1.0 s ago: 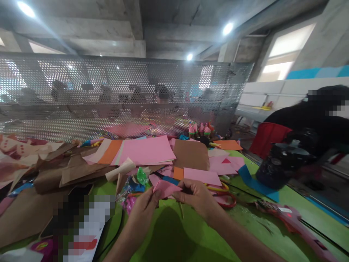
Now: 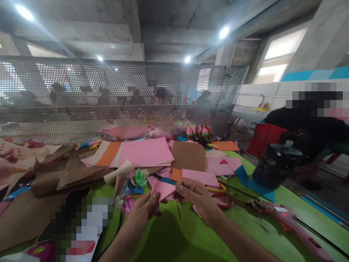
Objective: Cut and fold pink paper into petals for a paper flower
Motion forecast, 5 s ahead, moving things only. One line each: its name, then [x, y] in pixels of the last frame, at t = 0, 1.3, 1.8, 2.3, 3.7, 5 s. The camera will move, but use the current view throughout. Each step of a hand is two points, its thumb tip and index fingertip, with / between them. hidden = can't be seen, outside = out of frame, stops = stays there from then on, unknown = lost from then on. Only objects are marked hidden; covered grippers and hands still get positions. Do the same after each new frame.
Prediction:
folded pink paper triangle: [162, 189] [164, 193] [163, 190] [167, 194] [169, 199] [173, 204]
red and yellow scissors: [217, 194] [205, 193] [234, 204] [215, 228] hidden [207, 217]
left hand: [161, 192]/[162, 201] [161, 194]/[158, 205] [158, 193]/[159, 203] [162, 196]/[161, 206] [164, 198]/[164, 209] [167, 201]/[169, 213]
right hand: [175, 185]/[176, 196] [220, 203]/[206, 187] [232, 214]/[216, 188] [209, 242]/[198, 219] unknown

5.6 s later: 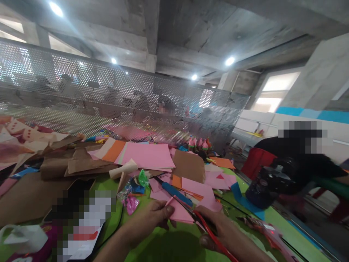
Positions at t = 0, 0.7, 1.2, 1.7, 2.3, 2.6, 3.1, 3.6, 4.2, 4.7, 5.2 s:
folded pink paper triangle: [179, 211] [174, 197] [173, 197] [174, 200] [173, 200] [170, 196] [170, 196] [176, 197] [179, 197] stops
red and yellow scissors: [205, 224] [207, 200] [204, 212] [201, 214] [202, 213] [203, 198] [212, 195] stops
left hand: [175, 206]/[175, 218] [172, 195]/[175, 202] [169, 196]/[170, 204] [170, 196]/[172, 204] [170, 197]/[171, 205] [169, 195]/[168, 204] [170, 198]/[173, 197] [167, 201]/[167, 209] [165, 194]/[165, 210] [169, 201]/[166, 211] [165, 200]/[161, 209]
right hand: [197, 241]/[195, 224] [201, 202]/[201, 200] [196, 227]/[190, 208] [196, 234]/[200, 224] [194, 227]/[196, 220] [205, 202]/[200, 197] [179, 197]/[175, 198] [182, 195]/[184, 202] [183, 197]/[181, 198] [182, 198]/[179, 198] [182, 195]/[182, 202]

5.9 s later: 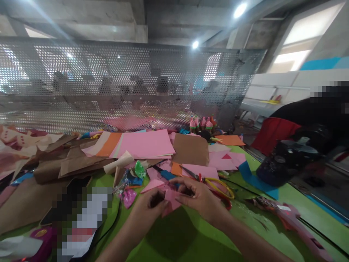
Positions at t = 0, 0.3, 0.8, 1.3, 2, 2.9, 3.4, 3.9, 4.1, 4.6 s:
folded pink paper triangle: [171, 202] [172, 206] [164, 193] [162, 195] [140, 179] [134, 177] [140, 186] [146, 194] [153, 210] [158, 218]
red and yellow scissors: [211, 185] [211, 185] [211, 185] [211, 185] [202, 182] [208, 186] [195, 171] [195, 168] stops
blue utility knife: [167, 175] [167, 175] [167, 175] [167, 175] [167, 175] [167, 175] [167, 175] [167, 175] [174, 178] [175, 184]
pink rectangular paper sheet: [201, 172] [201, 172] [201, 172] [201, 172] [201, 172] [201, 172] [201, 172] [204, 202] [217, 208] [217, 208]
left hand: [170, 201]/[167, 203] [173, 208]/[171, 205] [166, 196]/[162, 197] [163, 191]/[159, 197] [140, 177]/[137, 176] [134, 181]/[129, 178] unknown
right hand: [176, 197]/[170, 183] [176, 194]/[174, 186] [171, 201]/[178, 209] [181, 187]/[187, 203] [198, 178]/[195, 177] [213, 192]/[206, 180] [205, 174]/[197, 168] [194, 189]/[189, 182] [179, 199]/[174, 178] [194, 186]/[183, 178]

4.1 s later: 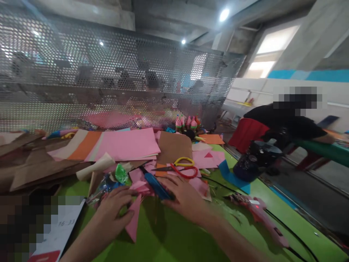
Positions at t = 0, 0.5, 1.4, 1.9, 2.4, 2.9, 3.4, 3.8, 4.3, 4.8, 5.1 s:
folded pink paper triangle: [134, 217] [139, 226] [147, 228] [147, 226] [143, 217] [150, 227] outside outside [142, 260] stops
red and yellow scissors: [179, 168] [179, 168] [178, 178] [180, 189] stops
blue utility knife: [156, 185] [158, 189] [164, 192] stops
pencil: hidden hidden hidden hidden hidden [145, 241] outside outside outside outside outside
left hand: [132, 210]/[135, 210] [134, 220]/[143, 215] [140, 227]/[149, 221] [139, 227]/[150, 215] [142, 209]/[141, 209] [151, 223]/[144, 208] [152, 261]/[150, 256] [147, 261]/[148, 254] outside outside outside
right hand: [162, 202]/[158, 179] [177, 187]/[167, 179] [186, 182]/[185, 180] [196, 168]/[194, 165] [201, 176]/[196, 175] [167, 240]/[160, 237] outside outside outside outside outside

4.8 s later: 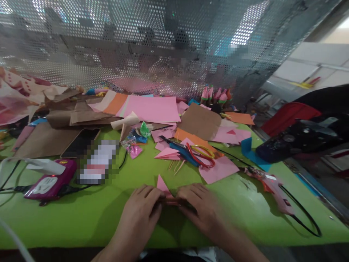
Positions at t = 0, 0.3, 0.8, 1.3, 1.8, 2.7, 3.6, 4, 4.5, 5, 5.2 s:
pencil: [171, 204] [171, 203] [171, 203] [173, 201] [173, 201] [174, 199] hidden hidden hidden [147, 196] hidden
left hand: [157, 202]/[164, 202] [158, 202]/[166, 200] [159, 205]/[166, 200] [156, 207]/[168, 202] [159, 206]/[169, 201] [158, 213]/[170, 201] [157, 203]/[170, 191] [154, 206]/[170, 189] [154, 205]/[166, 190] [164, 221]/[169, 201] [160, 212]/[168, 196]
right hand: [179, 204]/[176, 201] [177, 202]/[176, 201] [176, 200]/[176, 203] [177, 199]/[179, 201] [178, 200]/[176, 203] [180, 202]/[175, 200] [182, 205]/[171, 195] [182, 206]/[170, 194] [184, 207]/[169, 195] [183, 203]/[169, 192] [181, 203]/[169, 192]

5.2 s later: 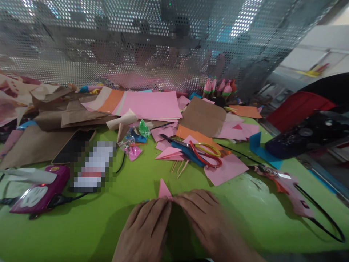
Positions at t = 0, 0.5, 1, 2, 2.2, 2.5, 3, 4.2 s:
folded pink paper triangle: [164, 191] [163, 188] [163, 187] [164, 186] [163, 184] [165, 189] [163, 183] [171, 182]
left hand: [164, 222]/[172, 203] [155, 214]/[171, 198] [166, 216]/[172, 194] [161, 200]/[170, 186] [162, 198]/[171, 185] [159, 202]/[166, 182] [162, 212]/[170, 190] [164, 200]/[171, 178]
right hand: [187, 210]/[172, 198] [182, 206]/[172, 196] [183, 203]/[171, 193] [183, 198]/[171, 191] [184, 206]/[168, 192] [184, 206]/[168, 191] [183, 199]/[167, 186] [180, 201]/[172, 181]

